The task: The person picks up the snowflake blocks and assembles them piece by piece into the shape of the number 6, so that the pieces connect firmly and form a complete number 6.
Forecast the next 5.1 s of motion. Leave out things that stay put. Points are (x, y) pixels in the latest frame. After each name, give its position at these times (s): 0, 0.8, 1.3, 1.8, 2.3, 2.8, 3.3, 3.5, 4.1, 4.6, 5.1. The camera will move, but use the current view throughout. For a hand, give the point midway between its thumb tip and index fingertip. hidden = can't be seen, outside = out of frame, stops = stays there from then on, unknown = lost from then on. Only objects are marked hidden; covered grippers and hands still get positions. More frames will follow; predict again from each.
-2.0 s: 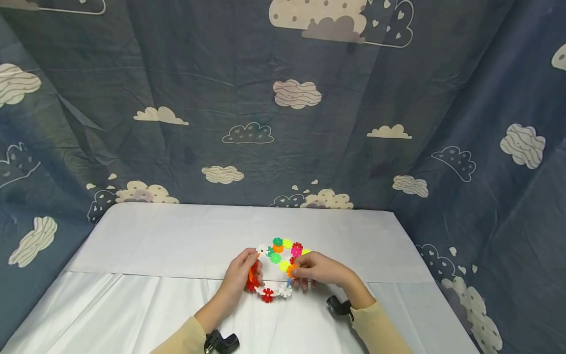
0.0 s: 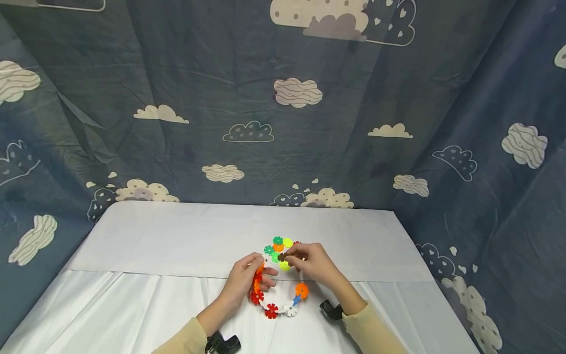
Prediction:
brown snowflake block: (282, 257) (273, 261) (270, 260) (265, 255) (265, 256) (270, 261) (272, 261) (272, 261) (269, 260) stops
white snowflake block: hidden hidden hidden hidden (316, 266) (284, 257) (281, 257) (280, 257) (276, 259) (275, 255) (271, 254)
right hand: (293, 258) (284, 262) (282, 260) (321, 250) (325, 267) (296, 259) (293, 260) (293, 260) (288, 261) (292, 255) (304, 270)

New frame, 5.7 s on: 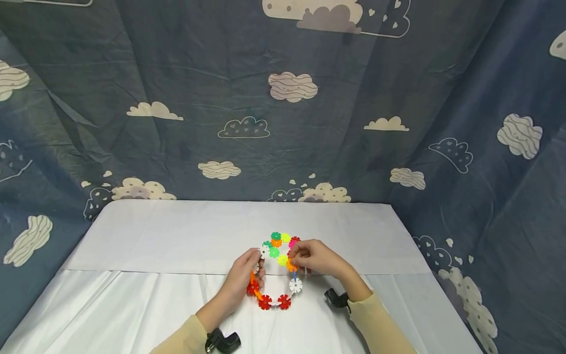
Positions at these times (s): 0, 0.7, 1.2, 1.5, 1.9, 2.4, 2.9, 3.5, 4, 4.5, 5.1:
yellow snowflake block: (283, 260) (283, 260) (285, 248) (279, 252) (275, 255) (271, 259) (270, 256) (265, 254) (270, 259) stops
red snowflake block: hidden hidden hidden hidden hidden hidden hidden (294, 253) (286, 249) (279, 254) (274, 259)
right hand: (299, 261) (292, 257) (295, 249) (290, 256) (287, 258) (283, 259) (282, 257) (300, 253) (296, 253) (291, 258) (287, 259)

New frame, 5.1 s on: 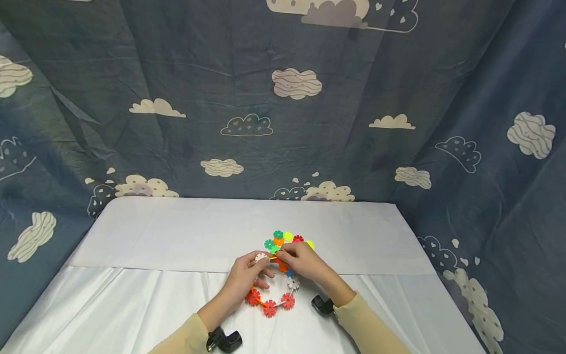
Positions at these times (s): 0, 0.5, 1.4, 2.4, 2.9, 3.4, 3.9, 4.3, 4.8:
yellow snowflake block: (272, 259) (266, 253) (263, 263) (264, 263) (263, 262) (263, 262) (261, 262) (260, 263) (258, 258)
white snowflake block: hidden hidden (289, 255) (293, 258) (283, 265) (279, 265) (276, 265) (275, 265) (278, 258)
right hand: (289, 258) (296, 256) (301, 275) (301, 257) (294, 265) (289, 266) (285, 266) (284, 265) (288, 262)

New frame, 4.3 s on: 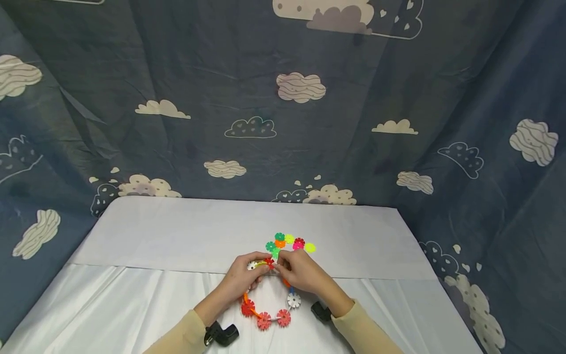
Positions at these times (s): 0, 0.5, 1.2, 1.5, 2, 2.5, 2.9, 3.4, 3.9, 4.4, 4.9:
multicolored snowflake block chain: (269, 294) (270, 291) (270, 289) (270, 289) (270, 289) (269, 291) (268, 289) (267, 260) (260, 264) (255, 287) (255, 289)
brown snowflake block: hidden hidden hidden hidden hidden hidden hidden (254, 240) (257, 238) (270, 266) (272, 269)
white snowflake block: (253, 265) (252, 262) (252, 263) (252, 263) (252, 264) (253, 266) (252, 263) (265, 234) (267, 238) (277, 273) (278, 275)
yellow snowflake block: (261, 265) (260, 260) (261, 260) (260, 261) (261, 261) (261, 263) (260, 261) (271, 235) (275, 258) (279, 282) (279, 286)
red snowflake block: (270, 263) (268, 258) (269, 258) (269, 259) (270, 258) (269, 261) (269, 258) (278, 236) (278, 251) (279, 293) (279, 296)
white snowflake block: (276, 267) (279, 261) (279, 263) (279, 264) (279, 263) (278, 265) (277, 263) (279, 262) (280, 261) (274, 303) (272, 306)
left hand: (280, 259) (278, 255) (280, 256) (280, 257) (280, 258) (280, 262) (280, 257) (259, 235) (260, 241) (271, 256) (273, 258)
right hand: (285, 268) (289, 264) (298, 267) (296, 267) (293, 265) (291, 265) (291, 266) (298, 249) (294, 264) (288, 252) (285, 251)

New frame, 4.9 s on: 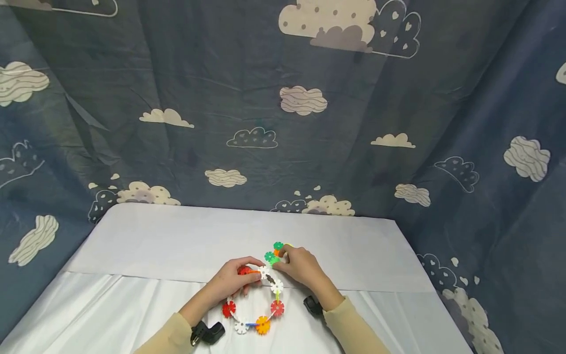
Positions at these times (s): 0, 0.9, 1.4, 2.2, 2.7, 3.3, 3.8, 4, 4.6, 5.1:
light green snowflake block: (275, 261) (275, 266) (274, 268) (271, 271) (270, 271) (269, 271) (270, 274) (268, 271) (268, 272) (269, 277)
green snowflake block: (269, 257) (269, 257) (269, 257) (269, 257) (269, 257) (269, 257) (272, 259) (280, 258) (279, 272) (277, 277)
right hand: (284, 261) (285, 269) (284, 270) (281, 273) (280, 273) (287, 256) (282, 259) (290, 262) (289, 275) (287, 277)

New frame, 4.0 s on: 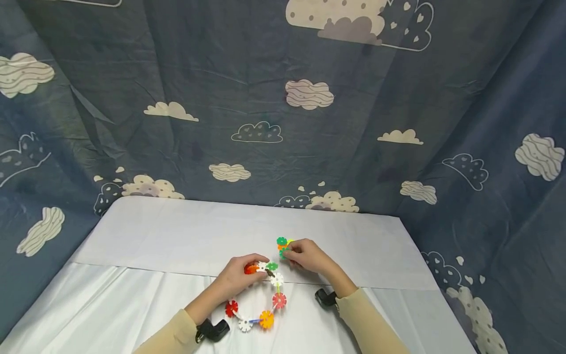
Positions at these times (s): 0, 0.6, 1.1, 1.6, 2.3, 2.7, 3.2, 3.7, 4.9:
green snowflake block: (284, 254) (282, 267) (280, 272) (282, 271) (281, 270) stops
green snowflake block: (281, 241) (281, 241) (281, 241) (281, 241) (282, 240) (287, 242) (299, 259) (291, 266) (287, 264)
right hand: (293, 257) (292, 270) (291, 272) (293, 266) (288, 239) (293, 244) (306, 261) (299, 268) (296, 264)

